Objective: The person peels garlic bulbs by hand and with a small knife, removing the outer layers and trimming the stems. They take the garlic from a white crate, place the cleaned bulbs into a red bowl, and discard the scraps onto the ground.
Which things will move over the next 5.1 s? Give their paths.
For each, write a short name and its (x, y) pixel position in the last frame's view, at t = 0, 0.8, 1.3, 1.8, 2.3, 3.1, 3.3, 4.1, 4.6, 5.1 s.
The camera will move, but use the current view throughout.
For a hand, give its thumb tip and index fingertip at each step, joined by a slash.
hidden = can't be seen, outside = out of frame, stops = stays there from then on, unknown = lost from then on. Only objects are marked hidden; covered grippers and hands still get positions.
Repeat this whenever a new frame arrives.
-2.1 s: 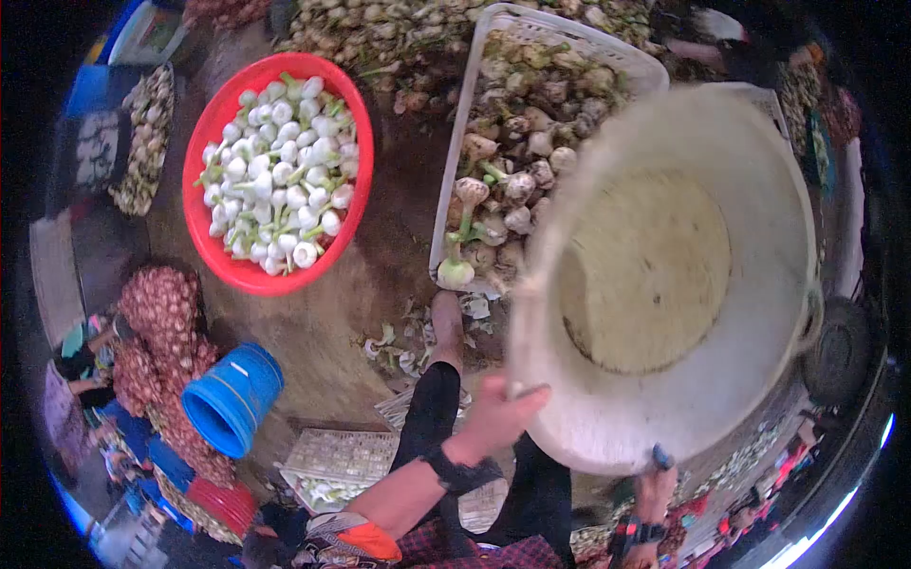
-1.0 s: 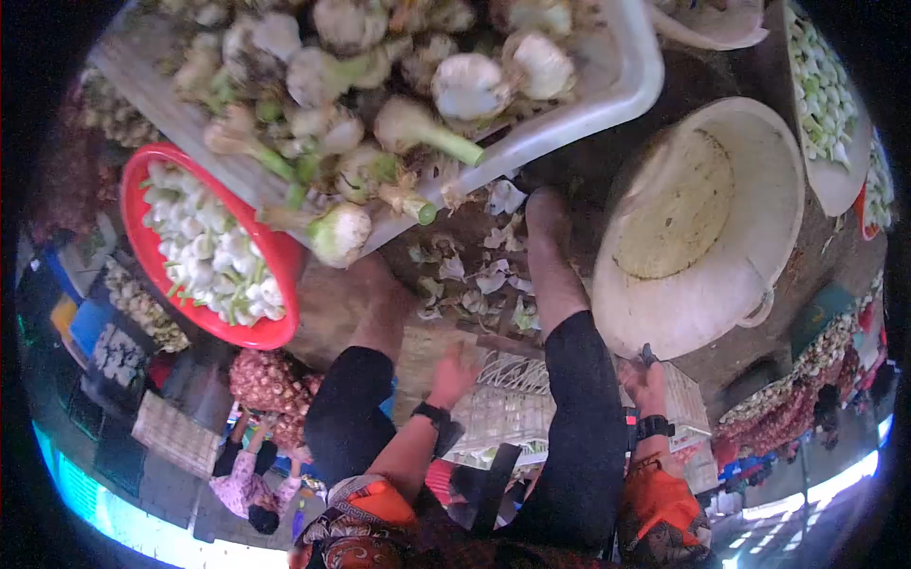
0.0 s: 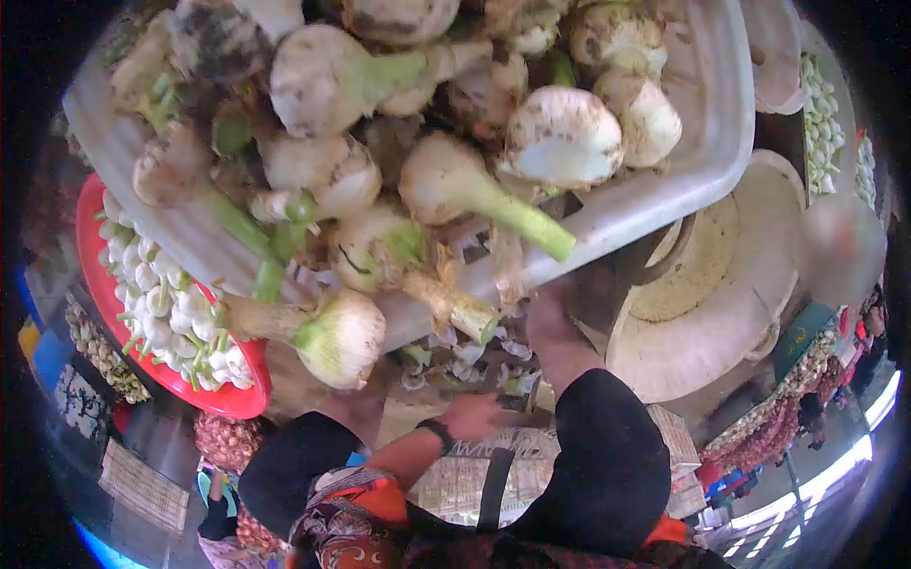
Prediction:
small knife: hidden hidden (308, 284) (362, 524) outside (599, 520) (505, 434) (388, 552) (398, 519) (518, 395)
garlic bulb with green-tinged skin: (339, 339) (339, 339) (346, 301) (353, 500) (408, 554) (342, 505) (333, 497) (339, 485) (343, 467) (193, 407)
left hand: (493, 429)/(492, 413) (461, 358)/(439, 331) (369, 430)/(338, 377) (394, 534)/(306, 541) outside/(412, 562) (274, 532)/(309, 543) (258, 520)/(278, 533) (310, 552)/(285, 528) (301, 539)/(285, 513) (200, 442)/(174, 439)
right hand: (639, 401)/(630, 404) (671, 429)/(673, 416) (297, 301)/(297, 245) (360, 528)/(340, 520) outside (615, 529)/(595, 516) (533, 436)/(522, 413) (410, 550)/(372, 560) (413, 519)/(402, 523) (547, 402)/(538, 373)

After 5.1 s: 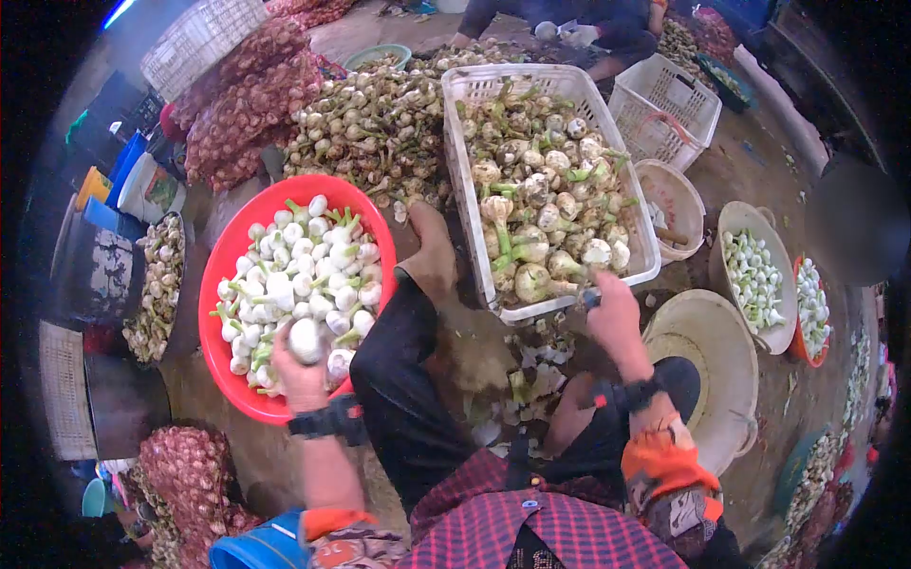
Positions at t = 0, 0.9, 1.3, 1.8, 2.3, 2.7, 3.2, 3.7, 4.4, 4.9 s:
small knife: (589, 299) (556, 359) (561, 385) (560, 385) (560, 386) (559, 386) (600, 374) (527, 374) (570, 301) (574, 341)
garlic bulb with green-tinged skin: (305, 340) (287, 397) stops
garlic bulb with slim green stem: (564, 265) (546, 357) (522, 375) (492, 358) (444, 362) (516, 368) (449, 353) (484, 363) (488, 372) (516, 399)
large garlic bulb with dry stem: (532, 282) (532, 282) (532, 282) (532, 282) (532, 282) (532, 282) (532, 282) (532, 282) (532, 282) (516, 346)
left hand: (321, 340)/(303, 319) (550, 377)/(523, 341) (533, 395)/(535, 358) (525, 368)/(520, 344) (517, 369)/(514, 343) (528, 345)/(538, 331) (438, 331)/(472, 307) (467, 338)/(509, 321) (479, 337)/(479, 326) (539, 372)/(503, 322)
right hand: (599, 303)/(596, 273) (552, 360)/(552, 331) (557, 378)/(550, 345) (541, 383)/(547, 363) (582, 343)/(585, 340) (562, 388)/(553, 361) (578, 388)/(573, 367) (521, 376)/(515, 358) (582, 306)/(575, 286) (565, 325)/(569, 297)

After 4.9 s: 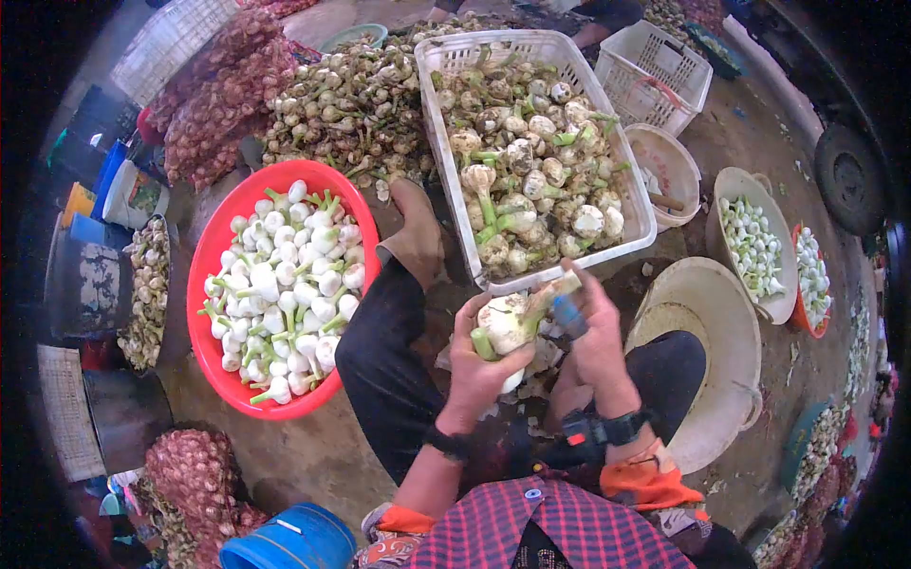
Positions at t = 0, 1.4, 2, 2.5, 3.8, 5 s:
small knife: (567, 316) (594, 302) (555, 354) (561, 344) (527, 359) (520, 335)
garlic bulb with slim green stem: (510, 378) (493, 431) (501, 399) (472, 399) (296, 326) hidden
large garlic bulb with dry stem: (505, 323) (515, 378) (531, 326) (497, 343) (276, 272) hidden
left hand: (530, 351)/(489, 298) (504, 410)/(516, 349) (517, 362)/(487, 322) (460, 357)/(470, 343) (266, 318)/(276, 295) (539, 375)/(512, 328)
right hand: (556, 298)/(559, 268) (587, 306)/(577, 296) (547, 351)/(551, 318) (586, 338)/(573, 310) (545, 357)/(535, 345) (528, 337)/(532, 319)

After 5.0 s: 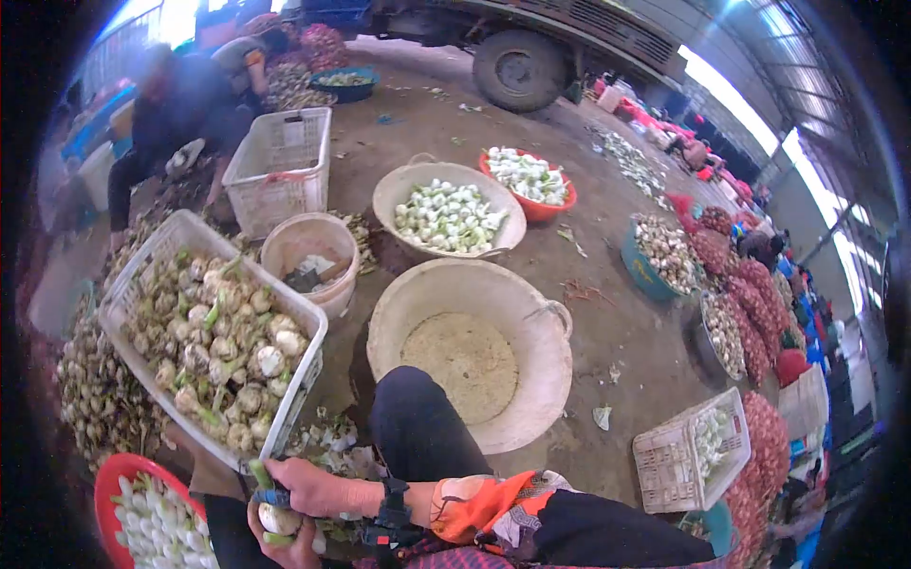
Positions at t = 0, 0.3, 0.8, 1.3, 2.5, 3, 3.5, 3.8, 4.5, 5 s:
small knife: (272, 496) hidden hidden hidden (325, 447) (184, 501) (213, 407) (224, 427) (263, 488) (288, 502)
garlic bulb with slim green stem: hidden hidden hidden hidden (331, 524) (311, 522) (289, 530) (288, 530) (290, 533) (304, 549)
garlic bulb with thick green stem: (279, 518) (281, 525) (282, 520) (300, 515) (306, 462) outside hidden hidden hidden hidden
garlic bulb with long green stem: (188, 399) (188, 399) (188, 399) (188, 399) (188, 399) (188, 399) (188, 399) (188, 399) (269, 499) (283, 508)
left hand: (299, 514)/(261, 498) (276, 534)/(273, 512) (299, 527)/(287, 507) (342, 543)/(311, 522) (310, 499)/(311, 496) (288, 496)/(288, 494) (248, 512)/(254, 497) (246, 513)/(253, 502) (272, 508)/(230, 503) (285, 525)/(260, 502)
right hand: (277, 494)/(269, 480) (304, 503)/(270, 483) (302, 501)/(280, 484) (313, 503)/(288, 495) (313, 450)/(296, 438) (179, 492)/(152, 454) (224, 415)/(197, 397) (219, 412)/(193, 415) (246, 493)/(235, 472) (288, 502)/(250, 478)

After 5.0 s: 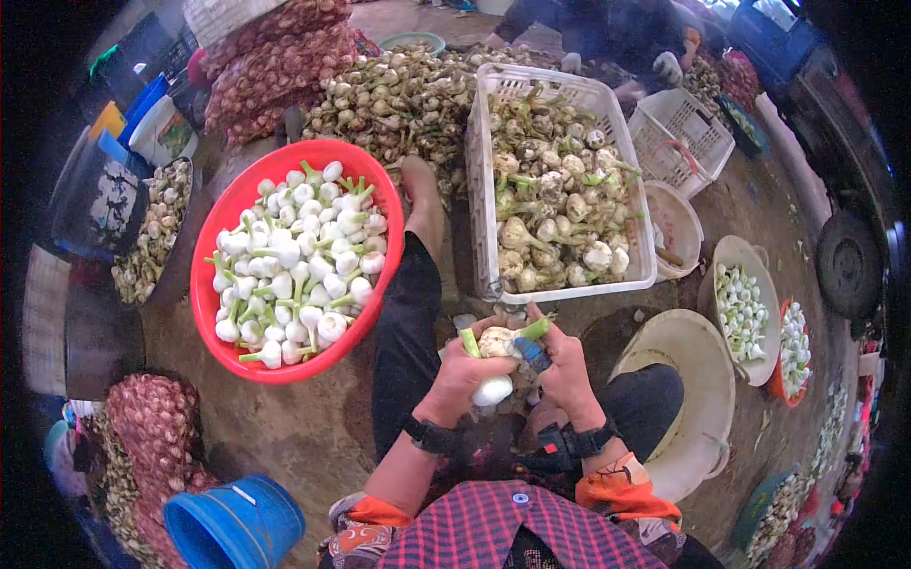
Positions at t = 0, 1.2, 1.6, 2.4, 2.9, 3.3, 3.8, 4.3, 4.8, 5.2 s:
small knife: (530, 350) (543, 349) (531, 368) (544, 375) (557, 368) (688, 366) (588, 259) (581, 342) (556, 361) (556, 362)
garlic bulb with slim green stem: (491, 388) (491, 412) (494, 405) (493, 387) (548, 385) (692, 357) hidden hidden hidden hidden
garlic bulb with long green stem: (498, 343) (514, 368) (506, 355) (500, 346) (535, 348) hidden hidden hidden hidden hidden
garlic bulb with flat white base: (598, 256) (598, 256) (598, 256) (598, 256) (598, 256) (598, 256) (601, 250) (524, 337) (526, 354) (525, 358)
left hand: (513, 360)/(509, 323) (505, 388)/(519, 342) (500, 361)/(514, 328) (482, 337)/(504, 332) (509, 335)/(520, 332) (518, 372)/(520, 367) (531, 351)/(525, 361) (544, 351)/(526, 314) (543, 377)/(528, 330) (538, 363)/(531, 332)
right hand: (528, 349)/(529, 304) (557, 352)/(545, 328) (545, 370)/(529, 341) (535, 381)/(530, 328) (551, 359)/(554, 329) (696, 355)/(700, 337) (596, 260)/(596, 244) (559, 334)/(561, 310) (555, 360)/(552, 327) (550, 362)/(542, 342)

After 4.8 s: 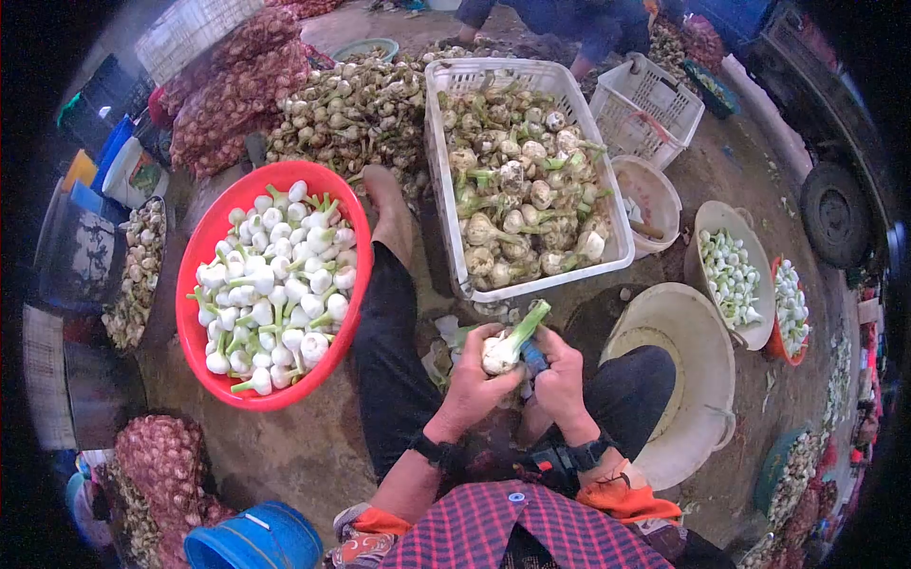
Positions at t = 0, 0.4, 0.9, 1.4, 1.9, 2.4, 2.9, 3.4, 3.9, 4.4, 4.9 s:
small knife: (532, 357) (532, 359) (540, 355) (517, 353) (519, 348) (560, 289) (584, 249) (524, 320) (536, 346) (515, 362) (524, 349)
garlic bulb with flat white base: (500, 354) (499, 359) (497, 349) (479, 346) (490, 352) (486, 348) (487, 361) (485, 378) (483, 398) (493, 384) (483, 388)
round garlic bulb with short stem: (591, 245) (591, 245) (591, 245) (591, 245) (591, 245) (591, 245) (589, 233) (496, 335) (487, 353) (486, 335) (487, 339)
left hand: (520, 375)/(499, 329) (511, 363)/(502, 331) (494, 357)/(498, 337) (458, 352)/(479, 326) (486, 358)/(501, 341) (476, 351)/(493, 330) (483, 346)/(490, 325) (515, 350)/(480, 311) (467, 334)/(508, 338) (500, 351)/(480, 322) (477, 350)/(484, 329)
right hand: (532, 356)/(524, 323) (526, 359)/(514, 340) (530, 354)/(519, 331) (529, 362)/(516, 339) (524, 354)/(524, 338) (567, 308)/(548, 291) (591, 248)/(584, 243) (512, 316)/(509, 302) (530, 348)/(523, 319) (513, 351)/(512, 316) (524, 348)/(512, 329)

